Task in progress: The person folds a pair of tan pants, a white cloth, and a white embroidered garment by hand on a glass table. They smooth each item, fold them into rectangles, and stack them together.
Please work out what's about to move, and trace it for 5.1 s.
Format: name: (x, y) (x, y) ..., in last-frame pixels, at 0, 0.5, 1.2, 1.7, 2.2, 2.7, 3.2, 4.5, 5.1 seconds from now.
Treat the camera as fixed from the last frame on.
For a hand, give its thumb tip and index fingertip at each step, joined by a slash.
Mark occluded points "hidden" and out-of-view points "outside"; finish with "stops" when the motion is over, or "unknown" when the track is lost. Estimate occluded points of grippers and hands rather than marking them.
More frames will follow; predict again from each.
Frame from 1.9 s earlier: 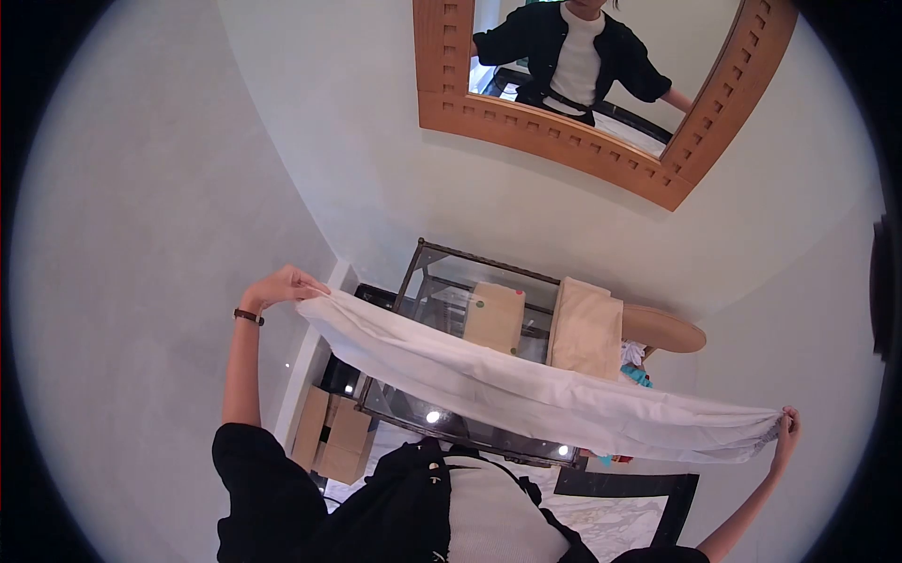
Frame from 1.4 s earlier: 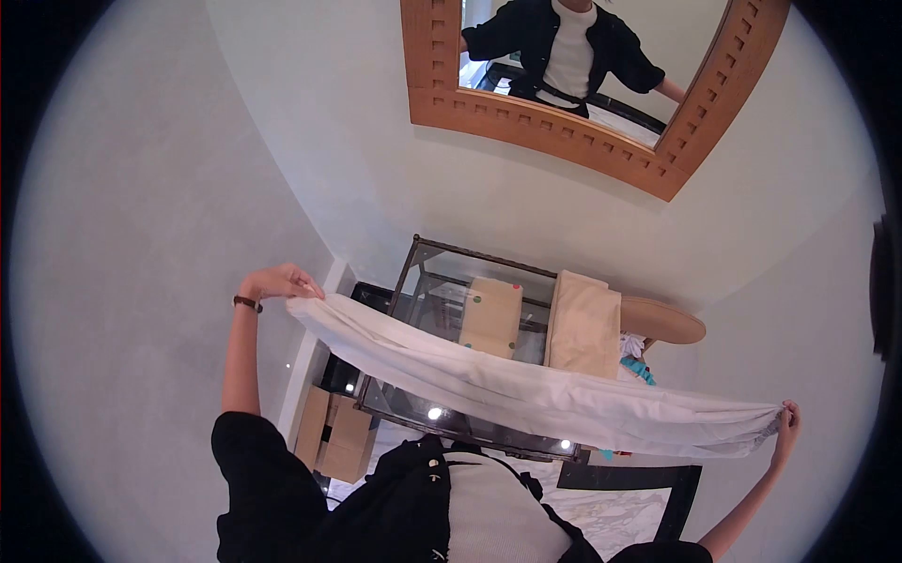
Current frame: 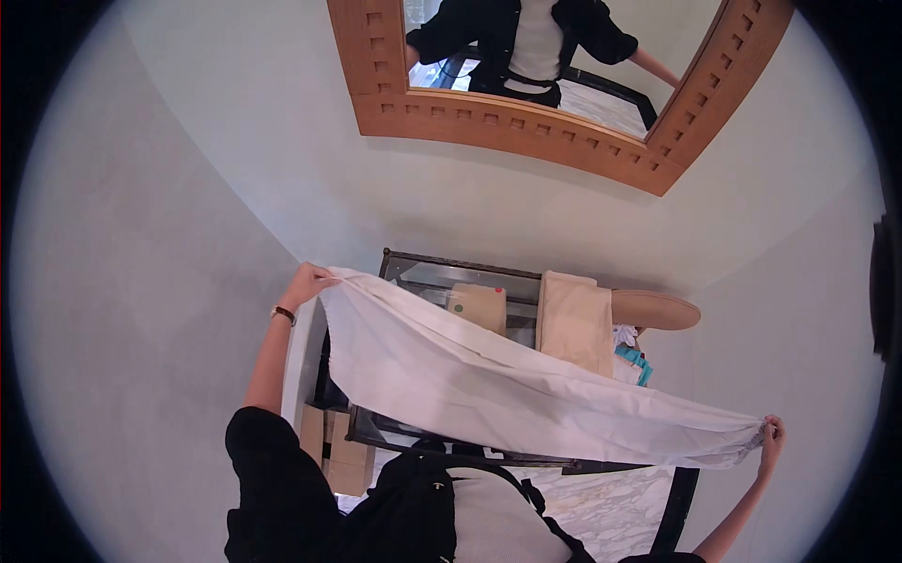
white cloth garment with orange trim: (521, 398) (526, 396) (534, 397) (523, 399) (490, 430) (492, 418) (492, 462) (525, 486) (529, 466)
left hand: (336, 283)/(332, 281) (341, 284)/(337, 282) (375, 289)/(377, 276) (292, 289)/(298, 283) (178, 305)/(184, 295) (254, 299)/(254, 297) (281, 375)/(287, 362) (525, 443)/(527, 431) (504, 445)/(514, 420)
right hand: (768, 425)/(768, 419) (768, 423)/(766, 420) (762, 430)/(761, 422) (769, 438)/(771, 426) (794, 430)/(790, 415) (733, 390)/(733, 383) (724, 401)/(728, 385) (560, 448)/(564, 411) (600, 459)/(591, 431)

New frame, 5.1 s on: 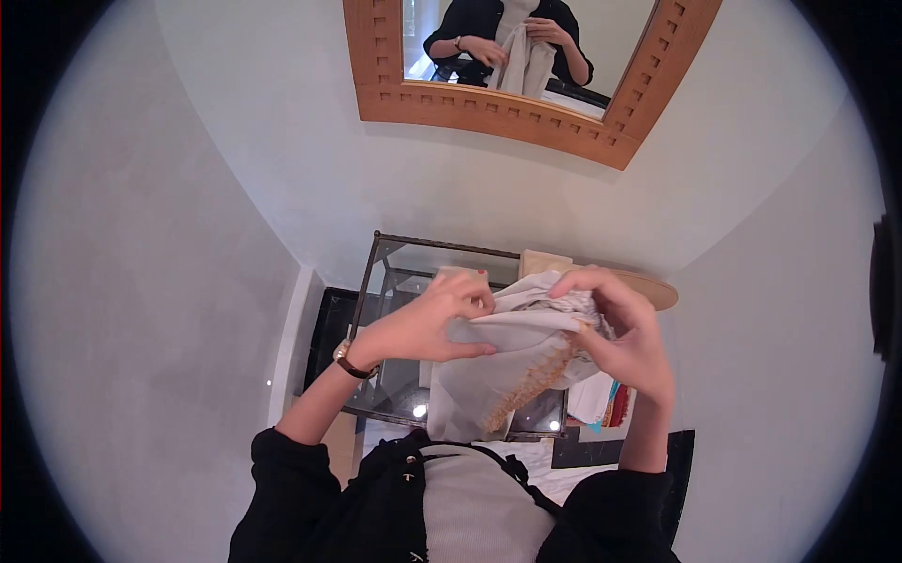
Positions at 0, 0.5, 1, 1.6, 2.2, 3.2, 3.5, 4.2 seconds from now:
white cloth garment with orange trim: (510, 359) (570, 327) (506, 261) (442, 321) (424, 317) (414, 357) (413, 358) (462, 343)
left hand: (487, 353)/(494, 328) (400, 341)/(399, 329) (268, 257)/(257, 238) (225, 258)/(214, 254) (282, 274)/(277, 265) (285, 389)/(293, 386) (299, 381)/(288, 375) (497, 412)/(521, 403)
right hand: (574, 335)/(557, 294) (753, 277)/(762, 249) (749, 261)/(753, 241) (671, 233)/(676, 215) (545, 260)/(548, 250) (516, 421)/(502, 412) stops

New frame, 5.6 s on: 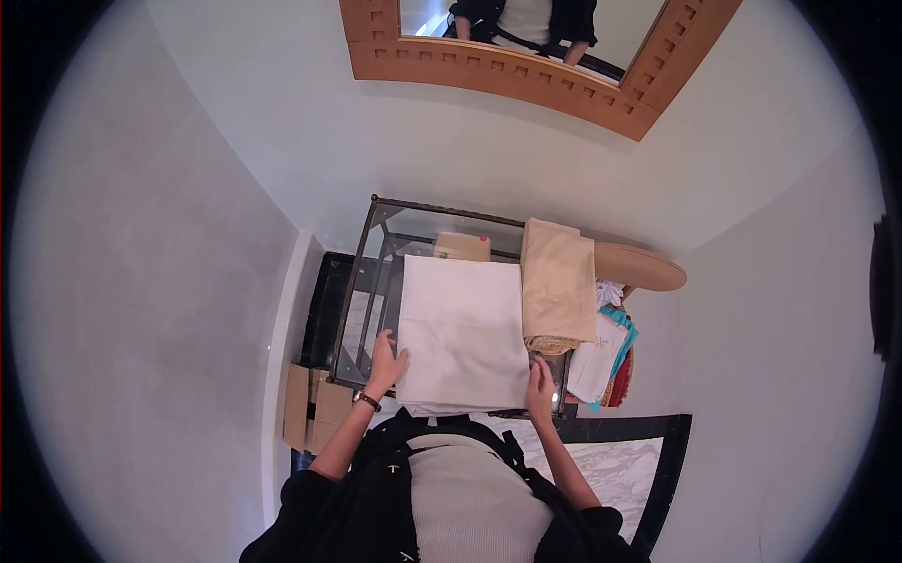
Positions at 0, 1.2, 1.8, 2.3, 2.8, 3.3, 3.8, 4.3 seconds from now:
white cloth garment with orange trim: (462, 332) (455, 335) (454, 310) (443, 316) (441, 326) (443, 324) (438, 326) (461, 303)
left hand: (404, 349)/(391, 331) (403, 332)/(413, 332) (383, 282)/(391, 282) (384, 332)/(377, 340) (386, 316)/(379, 315) (392, 312)/(382, 306) (420, 353)/(432, 361) (448, 307)/(442, 287)
right hand: (535, 366)/(534, 359) (512, 342)/(498, 341) (521, 299)/(515, 298) (493, 349)/(495, 341) (494, 333)/(502, 338) (485, 334)/(506, 309) (471, 321)/(482, 298) (494, 321)/(510, 319)

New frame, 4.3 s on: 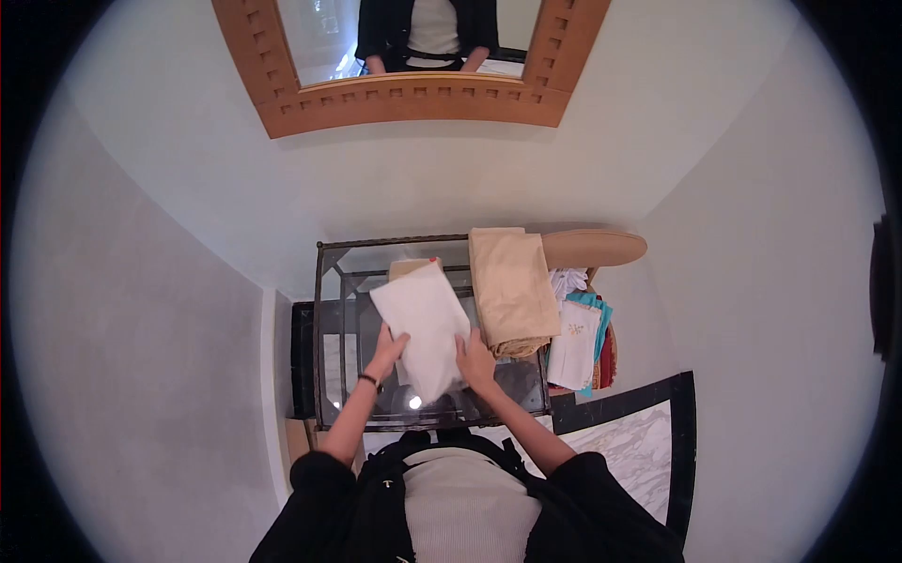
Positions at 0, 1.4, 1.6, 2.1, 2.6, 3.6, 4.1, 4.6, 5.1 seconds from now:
white cloth garment with orange trim: (424, 327) (444, 279) stops
white floral embroidered garment: (574, 345) (575, 342) (578, 340) (609, 318) (657, 268) (521, 318) (493, 339) (469, 354) (454, 342)
right hand: (456, 338)/(472, 333) (561, 375)/(551, 380) (567, 372)/(563, 378) (617, 323)/(615, 323) (661, 310)/(666, 296) (539, 336)/(509, 313) (569, 311)/(535, 303) (545, 328)/(538, 318) (578, 321)/(576, 298)

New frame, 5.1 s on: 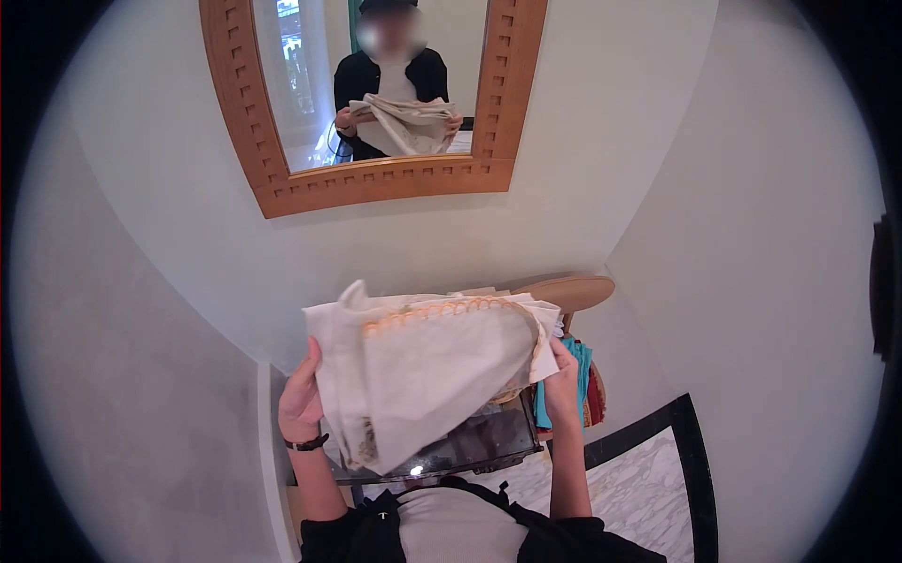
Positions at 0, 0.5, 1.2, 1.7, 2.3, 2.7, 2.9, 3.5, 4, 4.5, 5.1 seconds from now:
white floral embroidered garment: (430, 373) (408, 370) (394, 377) (344, 373) (341, 374) (380, 370) (374, 370) (390, 438) (414, 444) stops
left hand: (307, 339)/(343, 326) (227, 348)/(248, 326) (229, 359)/(243, 337) (210, 335)/(230, 297) (231, 328)/(260, 285) (261, 284)/(289, 272) (266, 295)/(291, 285) (307, 367)/(314, 379) (403, 438)/(393, 434) (404, 429)/(393, 431) (412, 454)/(388, 423)
right hand: (536, 348)/(533, 331) (590, 349)/(570, 331) (553, 351)/(548, 355) (485, 384)/(469, 376) (420, 417)/(417, 373) (448, 386)/(446, 364) (444, 393)/(445, 377) (417, 423)/(414, 414) (499, 349)/(516, 335) (495, 352)/(505, 347) (496, 351)/(499, 347)

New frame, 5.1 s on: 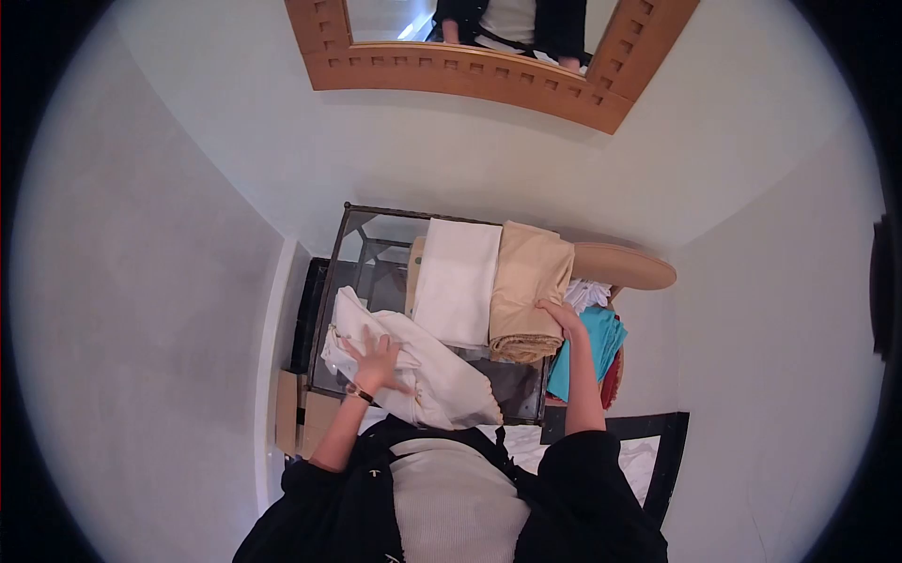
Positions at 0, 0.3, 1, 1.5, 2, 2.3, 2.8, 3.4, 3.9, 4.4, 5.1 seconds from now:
white floral embroidered garment: (414, 369) (413, 367) (433, 305) (449, 284) stops
folded tan pants: (530, 291) (532, 287) (538, 331) (546, 348) (353, 462) (246, 501) (319, 478) (314, 367) (328, 300) (335, 290) (351, 265)
left hand: (409, 389)/(395, 347) (400, 391)/(399, 339) (400, 304)/(383, 286) (473, 367)/(464, 352) (410, 405)/(444, 403) (329, 468)/(343, 459) (347, 478)/(358, 478) (340, 452)/(358, 445) (352, 455)/(366, 451) unknown
right hand: (537, 305)/(541, 299) (547, 310)/(549, 304) (567, 350)/(564, 350) (590, 355)/(581, 352) (496, 421)/(493, 410) (364, 473)/(366, 459) (384, 474)/(381, 475) (384, 386)/(383, 385) (375, 335)/(381, 333) (376, 358)/(385, 337) (384, 332)/(393, 322)

